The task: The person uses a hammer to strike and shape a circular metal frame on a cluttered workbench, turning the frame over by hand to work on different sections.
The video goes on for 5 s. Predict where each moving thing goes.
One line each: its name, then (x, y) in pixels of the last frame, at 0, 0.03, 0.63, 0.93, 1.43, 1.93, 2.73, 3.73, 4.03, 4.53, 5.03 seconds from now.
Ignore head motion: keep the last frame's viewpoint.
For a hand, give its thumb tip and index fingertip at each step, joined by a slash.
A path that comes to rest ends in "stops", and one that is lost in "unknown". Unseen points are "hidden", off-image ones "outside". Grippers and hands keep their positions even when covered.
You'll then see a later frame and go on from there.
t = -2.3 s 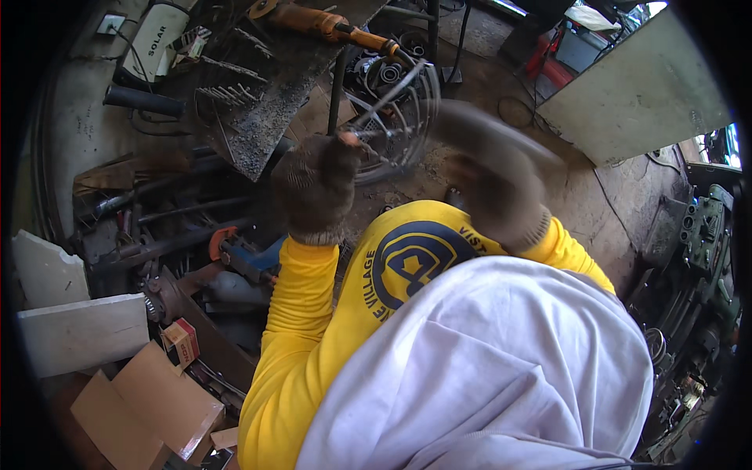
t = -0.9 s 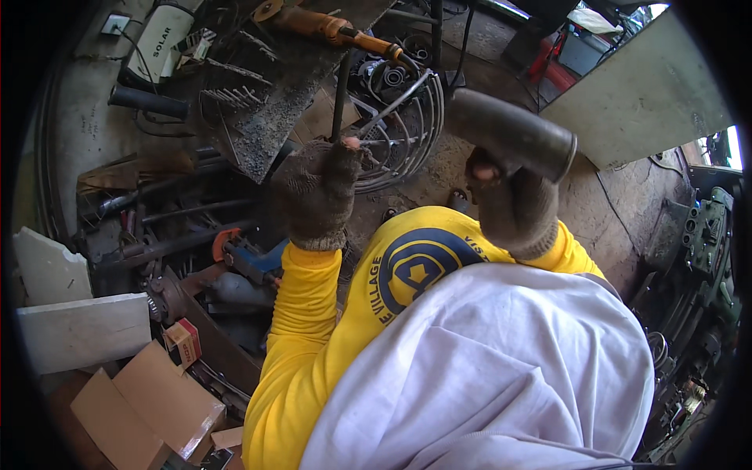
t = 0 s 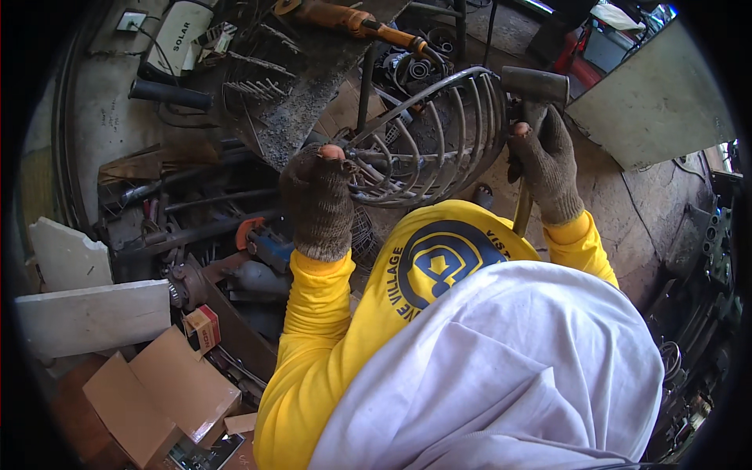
curved metal wire cage frame: (425, 141) (427, 141) (419, 132) (409, 143) (413, 123) (411, 136) (443, 91) (450, 146) (457, 151) (453, 131) (413, 94)
hammer with cylindrical steel head: (535, 87) (536, 87) (494, 113) (464, 118) (510, 72) (497, 98) (549, 73) (565, 136) (558, 144) (557, 104) (545, 157)
left hand: (335, 149)/(335, 158) (340, 152)/(334, 159) (346, 141)/(345, 159) (353, 145)/(348, 161) (330, 127)/(348, 119) (366, 135)/(354, 108) (389, 163)/(386, 133) (407, 164)/(398, 151) (416, 153)/(408, 154) (390, 125)/(390, 132) (349, 134)/(358, 147)
right hand: (515, 123)/(516, 108) (514, 123)/(516, 108) (490, 155)/(487, 121) (468, 161)/(464, 130) (493, 107)/(491, 99) (492, 119)/(481, 116) (525, 89)/(519, 80) (519, 156)/(532, 127) (513, 158)/(523, 135) (536, 124)/(531, 106) (538, 167)/(539, 169)

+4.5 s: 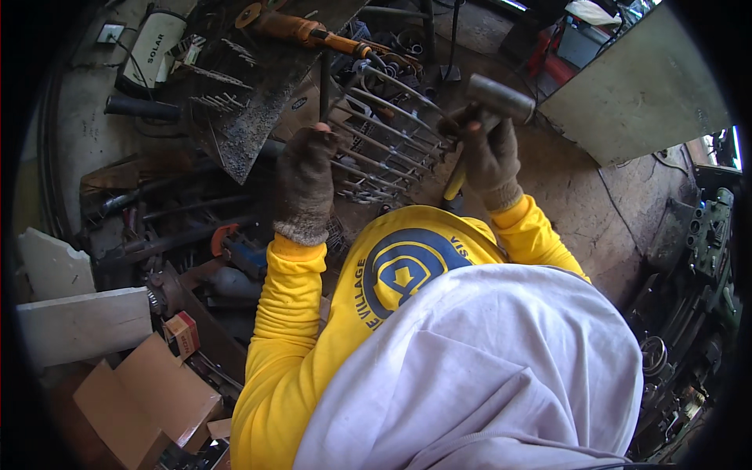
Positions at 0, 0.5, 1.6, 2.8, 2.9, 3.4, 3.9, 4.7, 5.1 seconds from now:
curved metal wire cage frame: (385, 135) (356, 101) (378, 58) (314, 105) (341, 108) (419, 83) (421, 93) (314, 171) (291, 193)
hammer with cylindrical steel head: (499, 99) (508, 156) (515, 198) (502, 194) (505, 182) (515, 75) (482, 90) (468, 94) (436, 114)
left hand: (319, 135)/(326, 141) (293, 144)/(299, 157) (309, 107)/(334, 101) (256, 116)/(268, 117) (286, 117)/(290, 118) (381, 75)/(374, 88) (389, 82)/(384, 99) (242, 179)/(254, 187) (234, 203)/(243, 211)
right hand: (476, 121)/(472, 104) (501, 166)/(502, 168) (505, 208)/(507, 207) (490, 205)/(497, 203) (492, 192)/(499, 191) (503, 109)/(498, 93) (492, 118)/(485, 104) (469, 131)/(456, 127) (437, 155)/(427, 151)

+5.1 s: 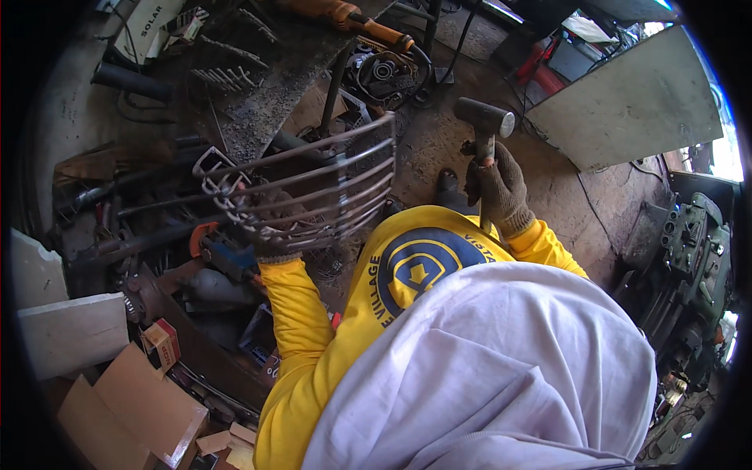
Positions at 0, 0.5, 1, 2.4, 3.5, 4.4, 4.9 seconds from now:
curved metal wire cage frame: (311, 186) (364, 157) (367, 150) (352, 152) (348, 134) (354, 142) (374, 135)
hammer with cylindrical steel head: (484, 117) (441, 144) (555, 196) (403, 136) (484, 118) (455, 74) (480, 89)
left hand: (243, 194)/(255, 204) (333, 155)/(327, 161) (334, 148)/(329, 157) (325, 147)/(319, 161) (320, 135)/(316, 147) (286, 153)/(290, 143) (322, 129)/(321, 139)
right hand: (486, 157)/(468, 151) (449, 181)/(441, 160) (434, 176)/(427, 148) (416, 173)/(420, 154) (453, 150)/(436, 139) (438, 120)/(436, 100) (437, 130)/(441, 100)

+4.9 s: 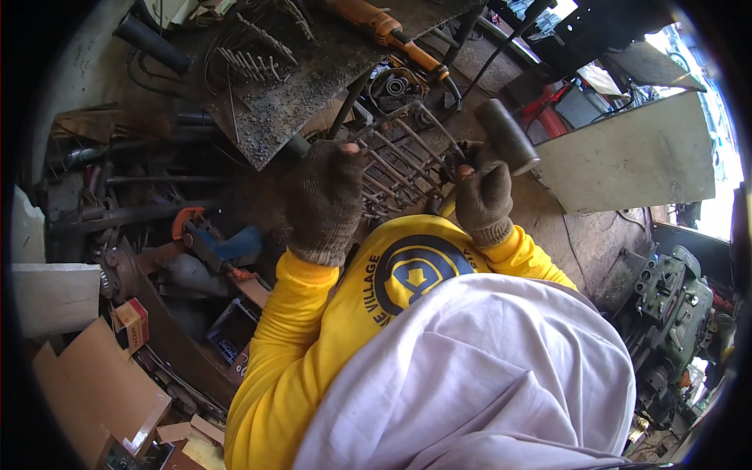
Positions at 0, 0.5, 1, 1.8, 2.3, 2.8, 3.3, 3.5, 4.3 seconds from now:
curved metal wire cage frame: (402, 162) (398, 155) (394, 137) (390, 156) (418, 145) (416, 137) (421, 170) stops
hammer with cylindrical steel head: (506, 136) (445, 168) (456, 153) (497, 127) (501, 125) (590, 231) (518, 143) (528, 138) (506, 146)
left hand: (357, 148)/(350, 156) (375, 149)/(357, 157) (373, 150)/(353, 152) (429, 200)/(409, 184) (409, 158)/(389, 154) (388, 137)/(369, 143) (379, 149)/(367, 161) (368, 153)/(363, 165) (368, 156)/(362, 168)
right hand: (460, 167)/(467, 139) (445, 204)/(452, 178) (455, 210)/(464, 182) (477, 180)/(463, 152) (478, 171)/(478, 142) (499, 203)/(493, 188) (482, 187)/(490, 155) (478, 188)/(497, 150) (478, 189)/(484, 160)

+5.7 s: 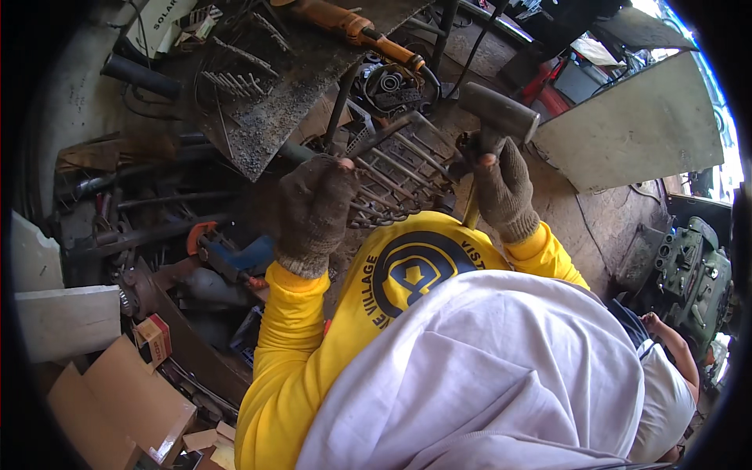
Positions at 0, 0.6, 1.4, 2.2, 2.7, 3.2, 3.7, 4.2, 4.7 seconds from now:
curved metal wire cage frame: (397, 170) (417, 169) (410, 150) (411, 151) (434, 144) (425, 145) (419, 146) (423, 150) (406, 162)
hammer with cylindrical steel head: (498, 113) (513, 121) (516, 88) (495, 82) (497, 82) (528, 87) (535, 89) (528, 134) (454, 160)
left hand: (347, 166)/(351, 176) (388, 144)/(394, 138) (374, 155)/(368, 165) (380, 135)/(375, 146) (428, 141)/(412, 145) (383, 127)/(382, 129) (338, 117)/(352, 123) (386, 153)/(376, 152) (374, 164)/(367, 169)
right hand: (476, 156)/(471, 134) (462, 160)/(478, 134) (474, 118)/(477, 116) (469, 110)/(464, 113) (479, 106)/(471, 109) (491, 119)/(488, 114) (494, 141)/(495, 120) (488, 160)/(496, 126) (447, 198)/(454, 175)

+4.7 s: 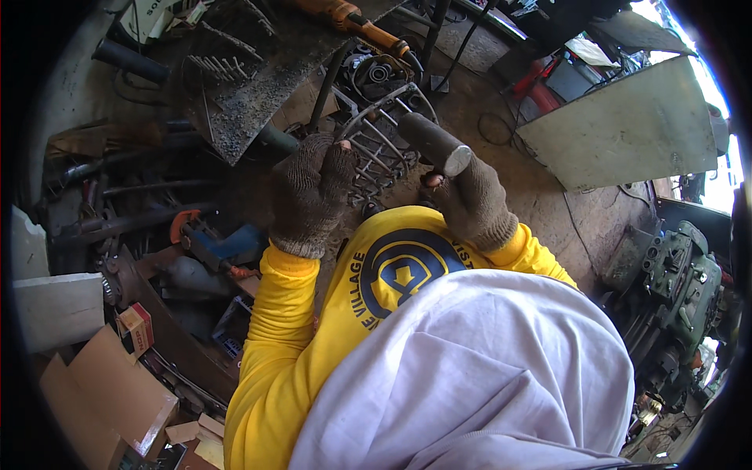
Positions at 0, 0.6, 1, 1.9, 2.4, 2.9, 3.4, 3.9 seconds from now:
curved metal wire cage frame: (382, 143) (375, 136) (364, 123) (378, 128) (365, 102) (378, 132) (384, 124) (402, 107)
hammer with cylindrical steel head: (434, 143) (576, 228) (432, 139) (426, 139) (427, 129) (493, 98) (493, 95) (529, 101)
left hand: (347, 144)/(342, 150) (344, 136)/(338, 138) (321, 129)/(317, 135) (342, 133)/(334, 145) (334, 124)/(323, 133) (304, 134)/(308, 150) (308, 127)/(309, 138) (336, 130)/(322, 107)
right hand: (425, 182)/(433, 160) (443, 183)/(446, 145) (428, 178)/(432, 160) (423, 173)/(429, 148) (435, 161)/(433, 133) (473, 131)/(474, 112) (477, 129)/(469, 115) (480, 118)/(482, 110)

